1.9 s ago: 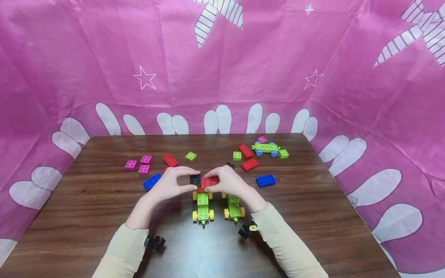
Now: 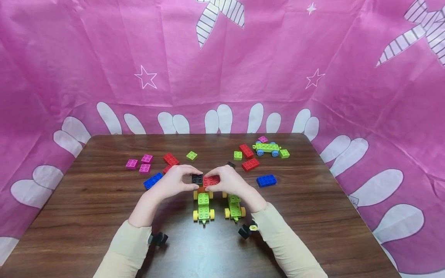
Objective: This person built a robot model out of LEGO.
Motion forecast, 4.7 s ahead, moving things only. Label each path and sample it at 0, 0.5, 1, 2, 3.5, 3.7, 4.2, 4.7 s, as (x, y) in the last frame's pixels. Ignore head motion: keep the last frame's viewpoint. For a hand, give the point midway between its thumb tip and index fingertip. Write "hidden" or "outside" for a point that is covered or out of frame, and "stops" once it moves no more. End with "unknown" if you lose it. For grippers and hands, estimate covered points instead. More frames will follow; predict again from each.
left hand: (204, 182) (204, 182) (204, 183) (204, 183) (206, 182) (207, 181) (217, 177) (229, 178)
right hand: (208, 185) (208, 185) (208, 186) (208, 186) (209, 185) (211, 184) (225, 182) (234, 184)

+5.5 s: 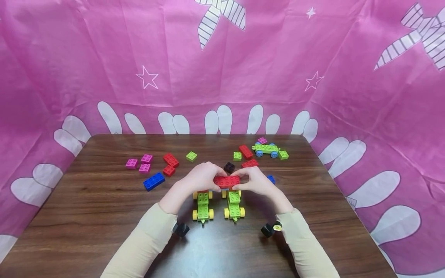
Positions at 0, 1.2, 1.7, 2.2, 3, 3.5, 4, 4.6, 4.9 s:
right hand: (235, 184) (230, 184) (243, 167) (240, 163) (232, 167) stops

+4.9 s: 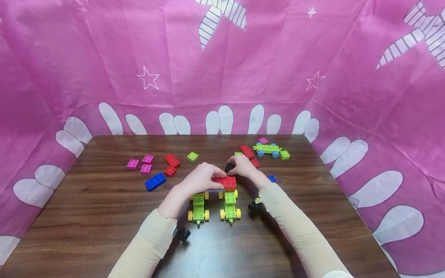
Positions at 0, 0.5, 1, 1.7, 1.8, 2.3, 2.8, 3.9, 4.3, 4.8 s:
black square LEGO brick: (229, 168) (233, 164) (237, 165) (239, 175) (238, 175) (237, 178) stops
right hand: (232, 168) (234, 164) (239, 165) (241, 176) (240, 178) (239, 180) stops

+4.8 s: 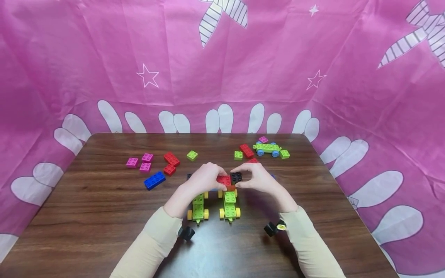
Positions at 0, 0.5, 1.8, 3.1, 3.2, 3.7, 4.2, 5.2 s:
right hand: (238, 180) (238, 180) (248, 148) (242, 154) (242, 154) (241, 156) (238, 158) (237, 157)

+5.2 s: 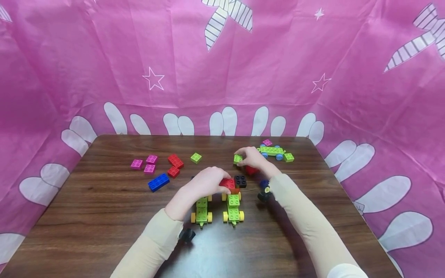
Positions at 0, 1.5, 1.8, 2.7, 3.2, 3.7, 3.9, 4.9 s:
lime green square LEGO brick: (238, 160) (218, 171) (216, 178) stops
left hand: (235, 188) (215, 187) stops
right hand: (240, 160) (220, 174) (216, 181) (215, 184) stops

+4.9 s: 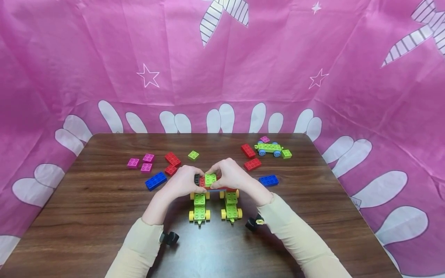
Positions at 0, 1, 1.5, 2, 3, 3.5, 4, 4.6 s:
left hand: (210, 186) (210, 186) (210, 186) (210, 180) (195, 151) (197, 154) (198, 156) (200, 157)
right hand: (211, 183) (212, 183) (211, 183) (217, 178) (229, 185) stops

